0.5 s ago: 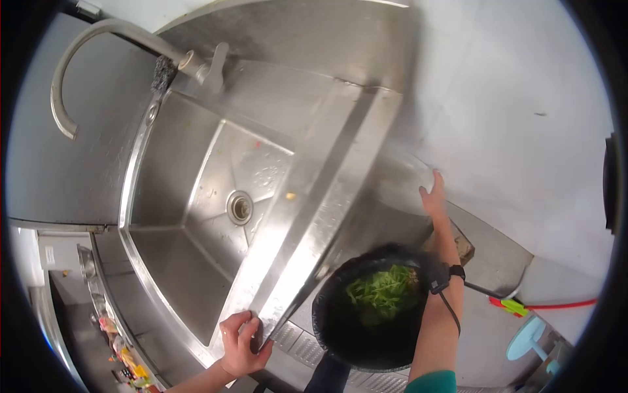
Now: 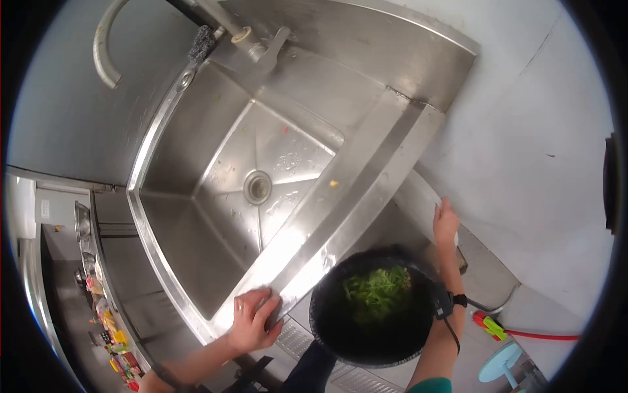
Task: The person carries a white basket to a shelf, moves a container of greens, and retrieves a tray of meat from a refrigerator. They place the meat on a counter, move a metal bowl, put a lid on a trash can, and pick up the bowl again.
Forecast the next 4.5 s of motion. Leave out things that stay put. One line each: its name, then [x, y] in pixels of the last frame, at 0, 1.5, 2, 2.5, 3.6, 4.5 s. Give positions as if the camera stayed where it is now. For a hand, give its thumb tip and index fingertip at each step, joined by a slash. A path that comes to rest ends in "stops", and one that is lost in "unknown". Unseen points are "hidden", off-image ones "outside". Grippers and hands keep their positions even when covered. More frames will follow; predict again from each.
round white plastic lid: [420, 204] [380, 318] [366, 344] outside outside outside
left hand: [278, 321]/[276, 299] [283, 345]/[286, 336] [275, 336]/[276, 330] [270, 380]/[277, 383] outside outside
right hand: [437, 208]/[442, 204] [362, 367]/[367, 362] [339, 375]/[344, 371] outside outside outside

